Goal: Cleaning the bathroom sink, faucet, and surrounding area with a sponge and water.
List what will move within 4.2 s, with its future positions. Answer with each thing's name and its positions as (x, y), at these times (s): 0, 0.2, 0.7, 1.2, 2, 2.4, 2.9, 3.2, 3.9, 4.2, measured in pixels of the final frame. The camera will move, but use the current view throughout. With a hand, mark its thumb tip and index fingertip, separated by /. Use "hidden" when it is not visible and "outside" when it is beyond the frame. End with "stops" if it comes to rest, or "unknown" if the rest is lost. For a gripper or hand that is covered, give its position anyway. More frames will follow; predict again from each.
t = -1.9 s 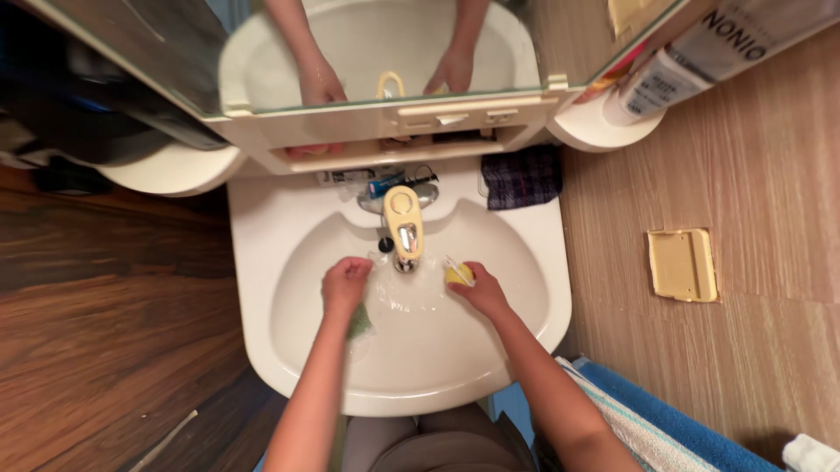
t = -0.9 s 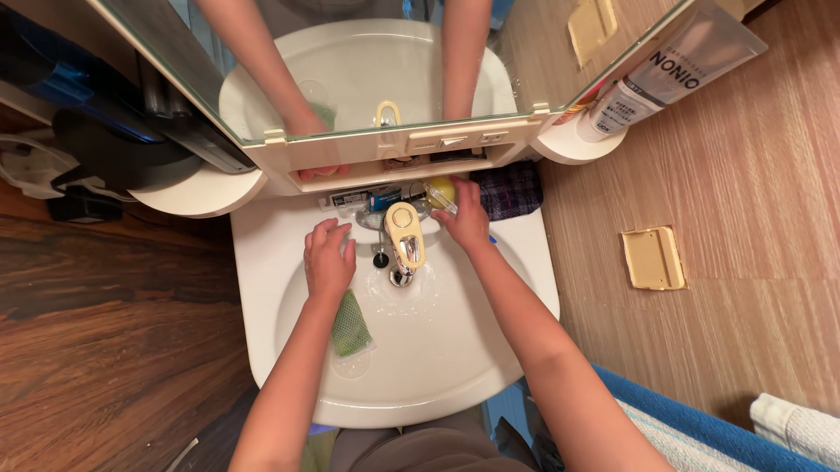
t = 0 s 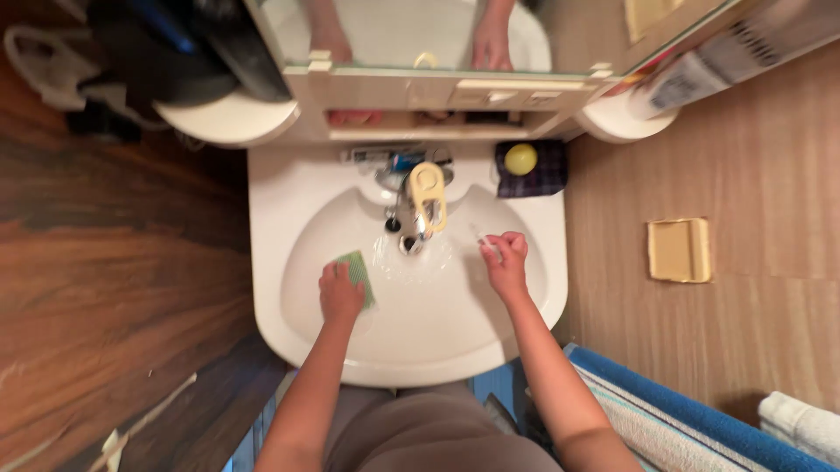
green mesh sponge: (354, 278) (354, 277) (334, 268) (337, 282) (327, 294) (334, 292) (405, 270) (413, 264) (426, 255) (432, 256)
clear toothbrush with blue bristles: (483, 241) (450, 270) (397, 263) stops
cream faucet lever: (428, 194) (428, 194) (428, 194) (428, 194) (428, 194) (428, 194) (428, 194) (421, 194) (413, 184) (413, 184)
left hand: (362, 287)/(348, 266) (350, 281)/(327, 262) (336, 275)/(325, 266) (332, 282)/(324, 273) (315, 289)/(305, 287) (330, 293)/(302, 279) (398, 271)/(390, 252) (461, 238)/(456, 196) (359, 280)/(359, 253) (314, 314)/(318, 293)
right hand: (485, 244)/(490, 236) (464, 273)/(460, 265) (354, 324)/(357, 286) (435, 287)/(424, 267) (510, 225)/(508, 220) (413, 281)/(410, 268) (396, 271)/(402, 241) (437, 216)/(422, 191) (433, 271)/(436, 266) (439, 239)/(442, 231)

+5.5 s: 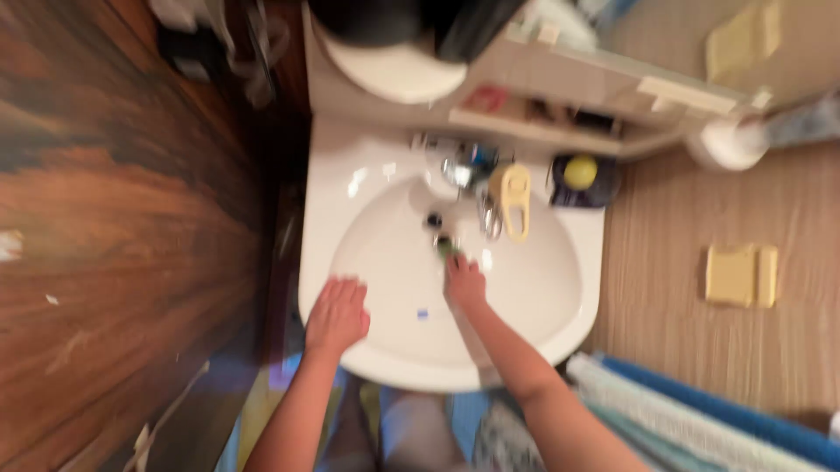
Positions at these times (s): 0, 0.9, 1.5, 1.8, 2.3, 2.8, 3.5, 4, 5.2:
green mesh sponge: (446, 250) (416, 247) (432, 263) (428, 257) (441, 269) (496, 269) (520, 241) (524, 252) (522, 258)
clear toothbrush with blue bristles: (438, 316) (438, 316) (438, 316) (438, 316) (438, 316) (438, 316) (429, 264) (396, 297) (393, 296)
left hand: (362, 308)/(361, 286) (361, 314)/(362, 294) (360, 308)/(361, 291) (362, 309)/(362, 292) (359, 312)/(360, 296) (358, 311)/(358, 297) (416, 283)/(418, 277) (369, 326)/(379, 315) (365, 326)/(376, 313)
right hand: (456, 268)/(453, 246) (427, 270)/(420, 247) (440, 277)/(432, 256) (431, 274)/(430, 251) (451, 281)/(451, 269) (496, 282)/(498, 267) (527, 261)/(523, 241) (516, 283)/(532, 253) (519, 282)/(525, 257)

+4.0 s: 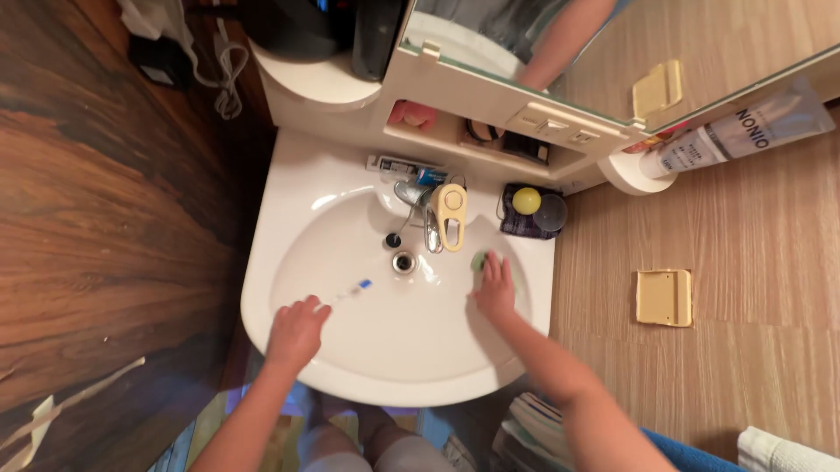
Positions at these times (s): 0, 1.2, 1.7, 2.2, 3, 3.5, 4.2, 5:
green mesh sponge: (480, 262) (480, 269) (480, 219) (395, 253) (410, 330) (423, 316) (309, 272) (290, 294)
clear toothbrush with blue bristles: (344, 296) (343, 301) (346, 269) (339, 274) (286, 256) (272, 272) (254, 283) (266, 270)
left hand: (313, 323)/(326, 313) (307, 322)/(319, 310) (311, 322)/(321, 308) (309, 321)/(320, 309) (310, 313)/(318, 296) (302, 317)/(311, 303) (300, 311)/(302, 300) (300, 330)/(288, 317)
right hand: (472, 293)/(488, 264) (476, 292)/(483, 268) (464, 238)/(482, 214) (402, 271)/(404, 248) (415, 342)/(406, 333) (425, 321)/(420, 317) (300, 294)/(310, 262) (296, 320)/(281, 295)

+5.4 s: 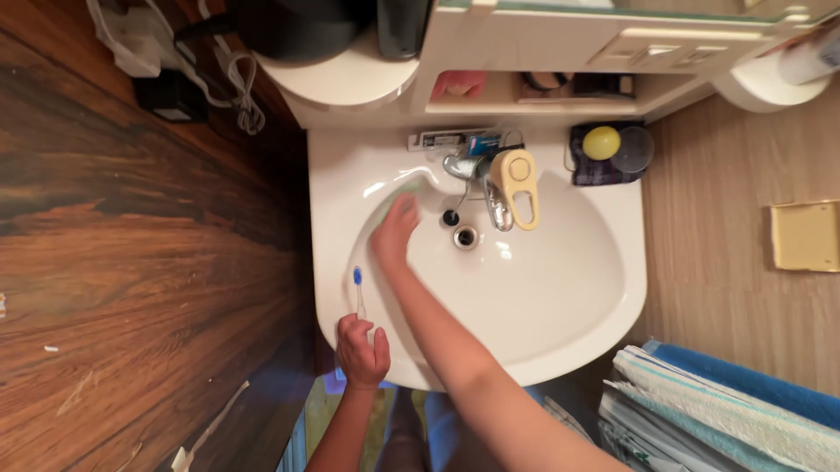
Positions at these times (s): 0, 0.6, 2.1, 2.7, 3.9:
green mesh sponge: (407, 194) (451, 216) (521, 239) (472, 240) (427, 312)
clear toothbrush with blue bristles: (360, 302) (370, 297) (367, 286) (370, 286) (358, 290)
cream faucet lever: (518, 186) (518, 186) (512, 176) (522, 169) (522, 169)
left hand: (380, 329)/(367, 321) (384, 327)/(371, 318) (373, 326)/(378, 313) (379, 325)/(382, 310) (390, 331)/(374, 311)
right hand: (389, 223)/(397, 191) (440, 235)/(446, 215) (525, 225)/(511, 211) (486, 224)/(461, 216) (432, 335)/(429, 300)

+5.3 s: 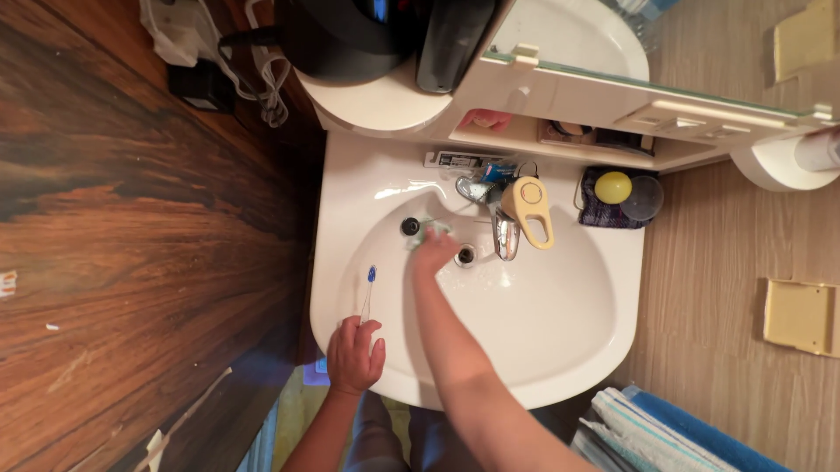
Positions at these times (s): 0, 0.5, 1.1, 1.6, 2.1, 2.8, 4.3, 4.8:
green mesh sponge: (428, 232) (461, 241) (450, 233) (480, 248) (417, 243) (480, 315) hidden hidden
right hand: (451, 237)/(451, 234) (464, 235)/(467, 232) (456, 236)/(463, 234) (494, 238)/(503, 237) (423, 266)/(425, 242) (469, 345)/(465, 316) (441, 263)/(477, 246) (475, 238)/(483, 227)

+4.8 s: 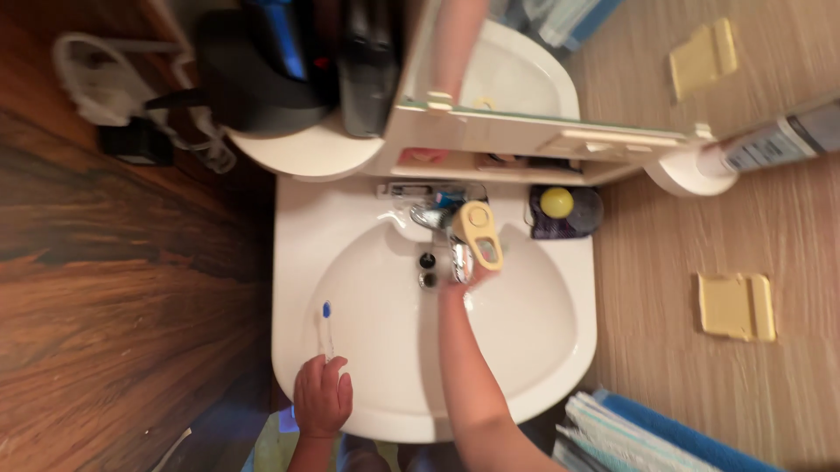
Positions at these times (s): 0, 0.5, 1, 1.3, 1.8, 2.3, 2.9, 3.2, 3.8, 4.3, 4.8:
green mesh sponge: hidden hidden hidden hidden (444, 285) (385, 217) (349, 276) (446, 275) (414, 268) (392, 264) (390, 270)
right hand: (437, 257)/(444, 246) (433, 243)/(441, 241) (419, 238)/(433, 238) (451, 240)/(454, 235) (473, 265)/(450, 250) (387, 207)/(390, 217) (353, 296)/(370, 267) (425, 282)/(439, 259) (406, 250)/(424, 252) (398, 262)/(412, 253) (399, 255)/(414, 252)

